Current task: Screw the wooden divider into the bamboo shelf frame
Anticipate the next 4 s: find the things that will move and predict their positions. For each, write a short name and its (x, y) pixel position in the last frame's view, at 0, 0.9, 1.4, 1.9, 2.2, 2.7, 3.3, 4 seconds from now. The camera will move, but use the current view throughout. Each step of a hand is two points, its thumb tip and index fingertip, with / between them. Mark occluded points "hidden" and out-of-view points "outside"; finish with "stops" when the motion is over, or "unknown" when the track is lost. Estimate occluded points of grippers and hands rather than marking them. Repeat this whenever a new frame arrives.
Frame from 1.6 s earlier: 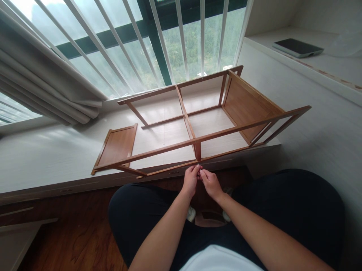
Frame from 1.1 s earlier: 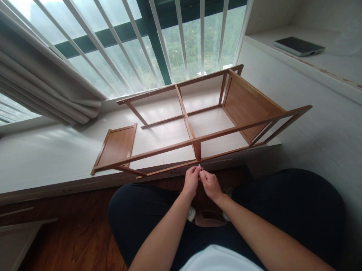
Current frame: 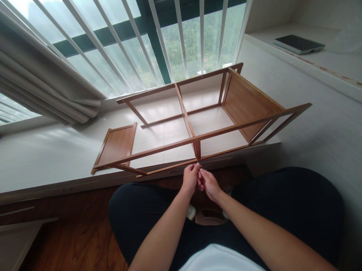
left hand: (200, 163)/(201, 167) (200, 163)/(202, 167) (200, 163)/(202, 167) (200, 163)/(202, 167) (200, 163)/(202, 167) (205, 166)/(205, 171) (177, 157)/(179, 156) (192, 142)/(193, 144)
right hand: (201, 169)/(201, 178) (202, 168)/(202, 177) (202, 168)/(202, 177) (202, 168)/(202, 177) (202, 168)/(202, 177) (207, 163)/(206, 170) (219, 144)/(218, 150) (226, 138)/(225, 137)

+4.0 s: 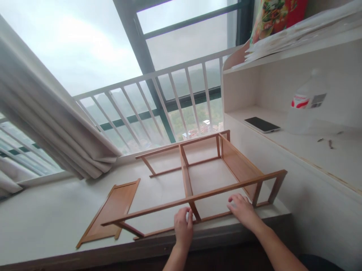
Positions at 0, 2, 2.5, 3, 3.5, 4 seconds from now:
wooden divider panel: (112, 211) (103, 226) (94, 258) (103, 209) (128, 198) (132, 198)
left hand: (192, 210)/(193, 212) (111, 235)/(109, 243) outside (104, 223)/(108, 219) (133, 219)/(132, 226) (140, 217)/(139, 222)

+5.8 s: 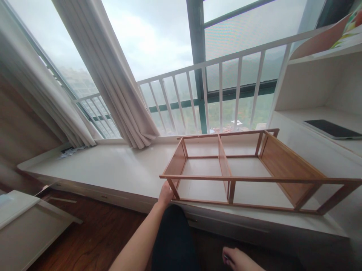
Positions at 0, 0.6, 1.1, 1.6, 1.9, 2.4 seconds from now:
left hand: (176, 183)/(175, 183) (164, 192)/(169, 185) (174, 158)/(169, 160) (175, 162)/(173, 163) (176, 162)/(174, 163) (175, 169)/(172, 172)

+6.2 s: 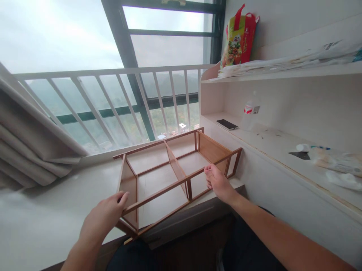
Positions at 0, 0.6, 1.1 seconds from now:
right hand: (205, 169)/(206, 174) (176, 209)/(177, 212) (154, 219)/(155, 223)

